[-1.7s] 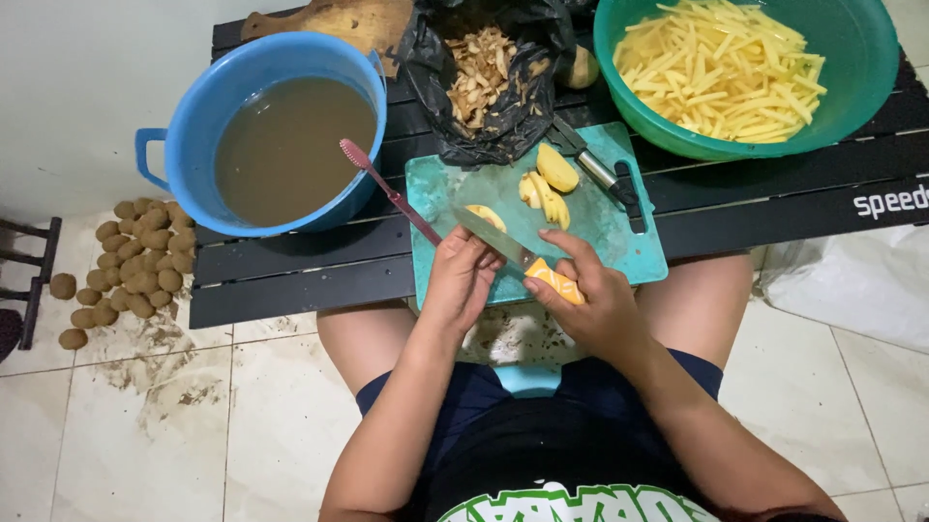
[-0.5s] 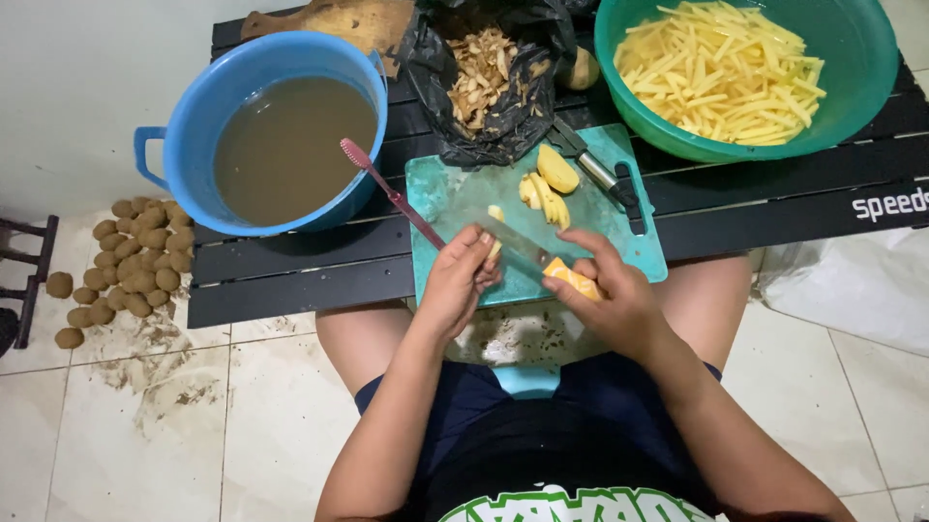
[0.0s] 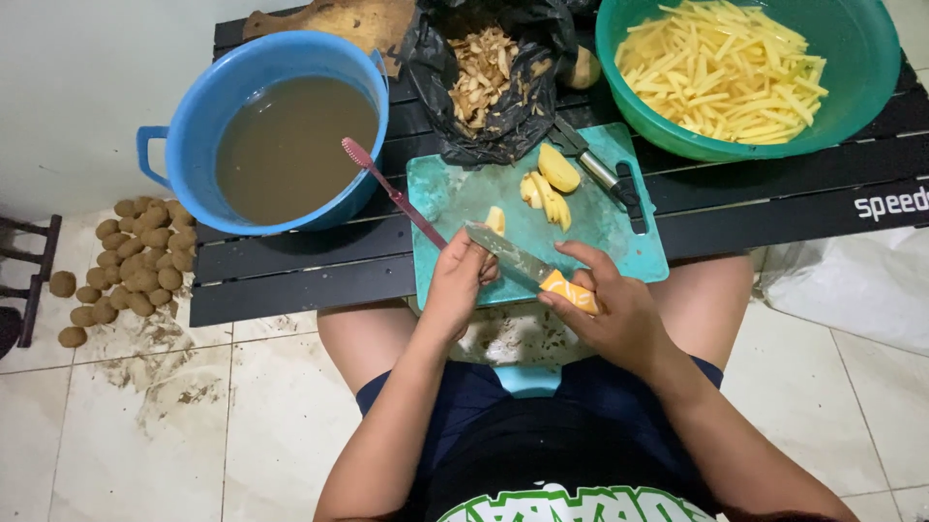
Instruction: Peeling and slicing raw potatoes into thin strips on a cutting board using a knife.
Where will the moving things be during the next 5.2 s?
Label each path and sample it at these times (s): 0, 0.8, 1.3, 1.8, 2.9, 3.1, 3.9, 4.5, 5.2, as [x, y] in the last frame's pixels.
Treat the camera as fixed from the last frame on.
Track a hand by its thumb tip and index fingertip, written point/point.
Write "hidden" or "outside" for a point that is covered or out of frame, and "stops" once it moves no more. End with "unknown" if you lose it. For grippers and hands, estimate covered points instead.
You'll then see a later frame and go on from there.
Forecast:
knife with orange patterned handle: [533, 268] [539, 270] [533, 269] [530, 268] [521, 261] [515, 257] [520, 244] [524, 260] [521, 259]
long pale potato slice: [493, 232] [496, 232] [497, 234] [498, 238] [497, 246] [496, 246] [503, 257] [491, 239] [503, 249]
left hand: [486, 236]/[494, 242] [485, 233]/[509, 227] [485, 236]/[510, 234] [487, 239]/[506, 242] [491, 248]/[492, 259] [492, 249]/[486, 260] [491, 243]/[507, 259] [481, 239]/[493, 243] [493, 248]/[505, 253]
right hand: [549, 296]/[560, 246] [556, 296]/[569, 245] [548, 296]/[559, 245] [548, 292]/[561, 240] [545, 284]/[555, 229] [540, 283]/[547, 227] [542, 270]/[553, 214] [548, 287]/[560, 230] [540, 281]/[558, 221]

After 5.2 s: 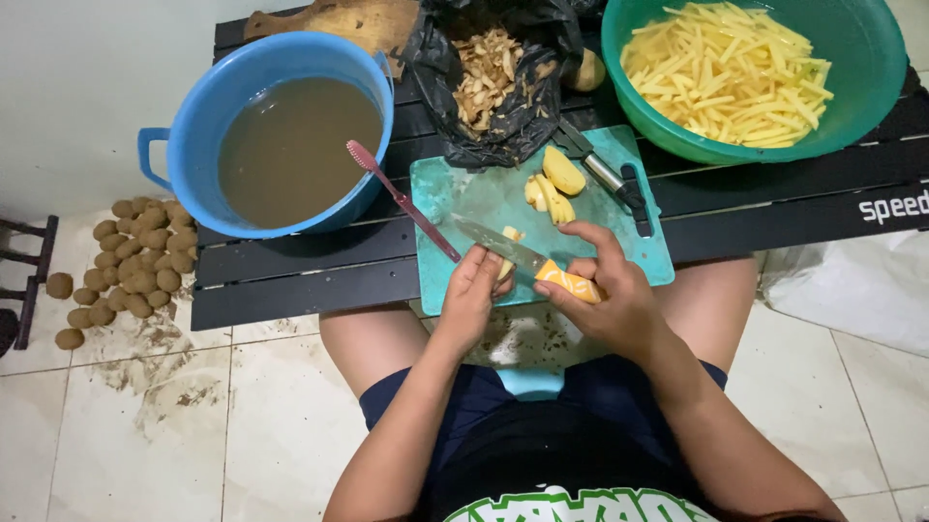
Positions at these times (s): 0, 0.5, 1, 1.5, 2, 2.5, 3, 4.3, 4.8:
left hand: [498, 250]/[510, 255] [496, 249]/[502, 260] [491, 251]/[499, 259] [487, 248]/[497, 259] [493, 253]/[503, 270] [487, 248]/[492, 264] [492, 251]/[501, 266] [485, 252]/[500, 259] [495, 258]/[494, 276]

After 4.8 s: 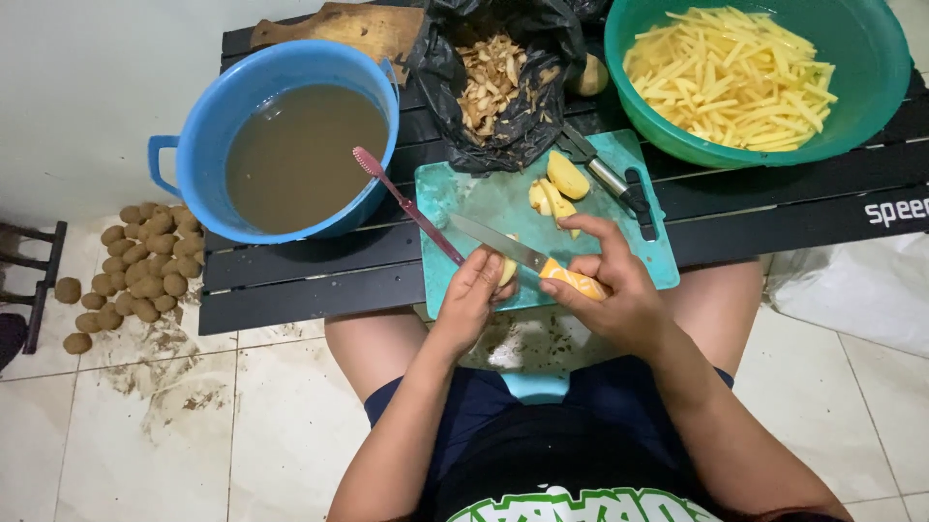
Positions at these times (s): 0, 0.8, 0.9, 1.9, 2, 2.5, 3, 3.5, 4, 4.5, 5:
knife with orange patterned handle: [528, 258] [555, 220] [559, 230] [522, 155] [513, 174] [509, 171] [523, 100] [499, 97] [517, 94] [512, 109] [530, 91]
long pale potato slice: [508, 264] [497, 251] [498, 250] [501, 253] [498, 249] [498, 249] [499, 247] [505, 251] [493, 233] [488, 226] [482, 216]
left hand: [496, 257]/[496, 276] [484, 244]/[497, 255] [487, 244]/[499, 258] [491, 246]/[504, 262] [488, 246]/[502, 260] [487, 241]/[502, 256] [487, 240]/[502, 255] [494, 245]/[507, 261] [482, 232]/[503, 235] [478, 233]/[497, 223] [483, 234]/[488, 225]
right hand: [551, 287]/[565, 223] [576, 243]/[582, 207] [566, 250]/[579, 208] [520, 208]/[537, 148] [510, 224]/[523, 165] [515, 225]/[526, 168] [521, 151]/[537, 102] [520, 137]/[515, 92] [537, 131]/[531, 83] [544, 144]/[533, 103] [548, 129]/[552, 91]

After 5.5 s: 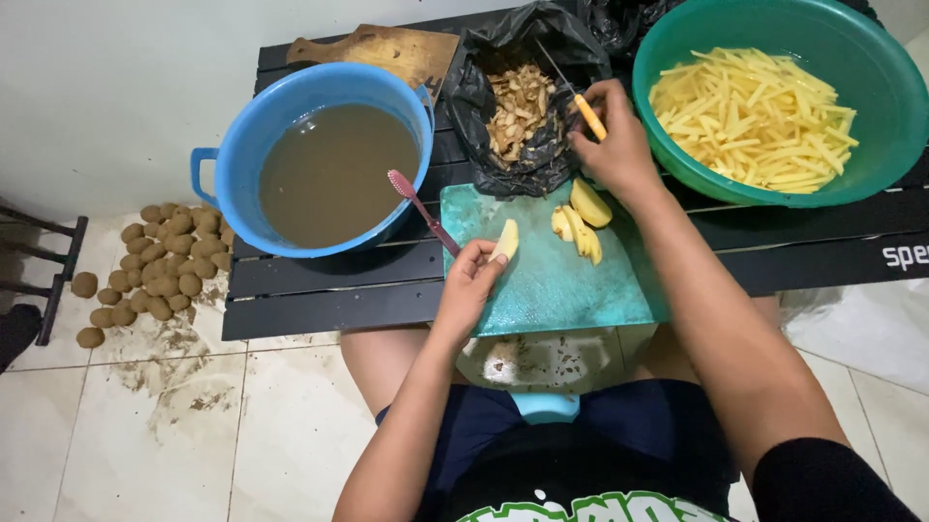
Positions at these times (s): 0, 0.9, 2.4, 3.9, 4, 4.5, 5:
knife with orange patterned handle: [572, 91] [579, 265] [614, 273] [613, 272] [616, 272] [666, 265] [658, 273]
long pale potato slice: [507, 242] [532, 258] [525, 254] stops
left hand: [501, 261]/[505, 254] [528, 271]/[528, 255] [535, 291]/[529, 290] [612, 267]/[604, 271] [604, 263]/[599, 266] [538, 151]/[535, 150] [517, 187]/[514, 184]
right hand: [578, 140]/[587, 100] [589, 289]/[591, 268] [638, 292]/[641, 278] [634, 294]/[636, 279] [638, 292]/[640, 278] [689, 287]/[692, 274] [678, 293]/[681, 280]

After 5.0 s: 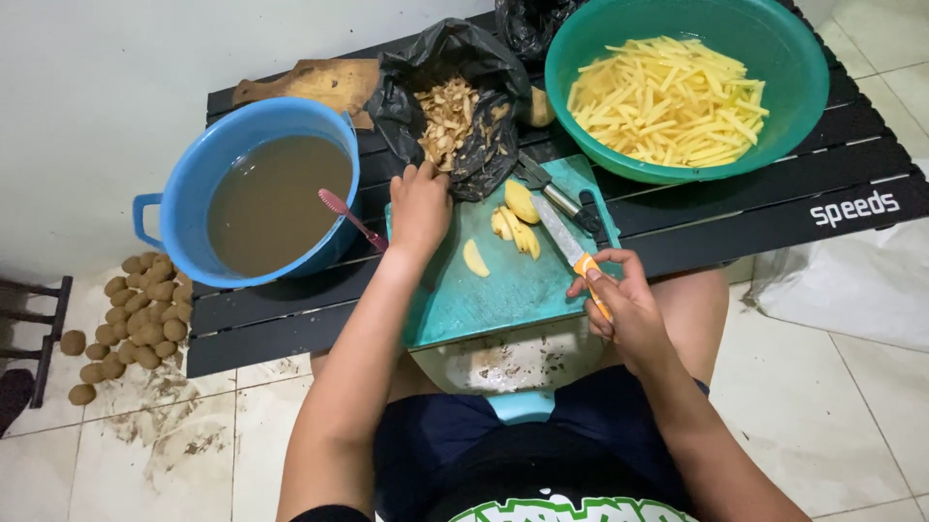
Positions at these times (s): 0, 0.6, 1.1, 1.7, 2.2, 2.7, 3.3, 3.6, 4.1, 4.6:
knife with orange patterned handle: [576, 255] [492, 268] [475, 267] [505, 296] [483, 267] [491, 284] [486, 278] [481, 274] [519, 304] [520, 273]
left hand: [446, 194]/[442, 192] [467, 278]/[459, 261] [468, 274]/[457, 256] [467, 274]/[455, 256] [464, 270]/[458, 261] stops
right hand: [596, 271]/[599, 259] [508, 287]/[504, 268] [489, 276]/[485, 265] [525, 312]/[509, 293] [490, 280]/[490, 270] [511, 298]/[491, 278] [493, 291]/[494, 282] [500, 288]/[484, 276] [535, 321]/[525, 305] [538, 271]/[536, 262]

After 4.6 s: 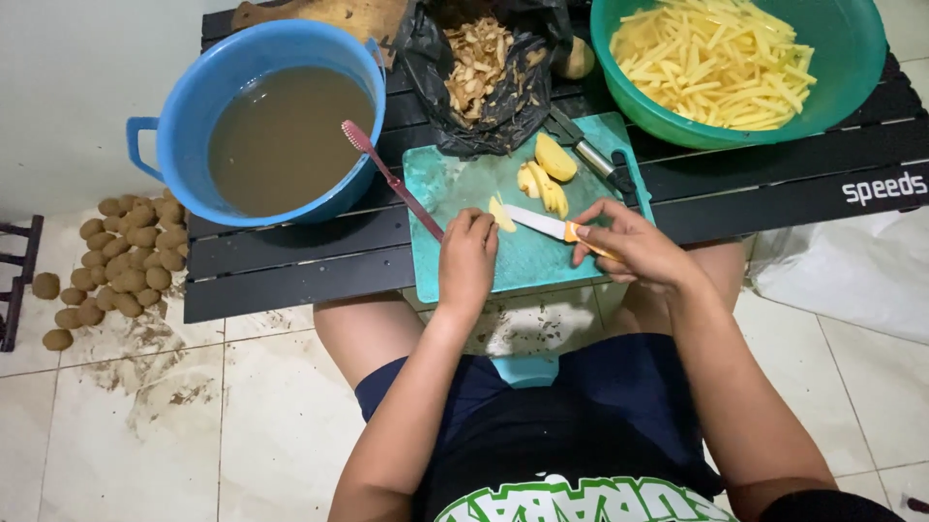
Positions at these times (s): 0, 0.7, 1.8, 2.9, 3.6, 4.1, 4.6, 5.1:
knife with orange patterned handle: [562, 231] [675, 121] [636, 193] [580, 233] [529, 232] [522, 238] stops
long pale potato slice: [501, 215] [629, 73] hidden hidden hidden hidden hidden hidden
small blemished potato slice: [525, 181] [525, 181] [529, 182] [493, 197] [499, 214] [498, 213] [506, 220] [498, 221]
left hand: [495, 225]/[493, 219] [498, 227]/[491, 208] [522, 197]/[527, 169] [493, 202]/[494, 195] [501, 225]/[502, 212] [487, 227]/[493, 206] [495, 235]/[500, 213] [491, 237]/[495, 216]
right hand: [583, 229]/[580, 221] [703, 133]/[704, 112] [651, 217]/[650, 187] [592, 257]/[589, 232] [541, 255]/[549, 232] [534, 256]/[546, 222] [527, 256]/[539, 206] [517, 255]/[521, 201]

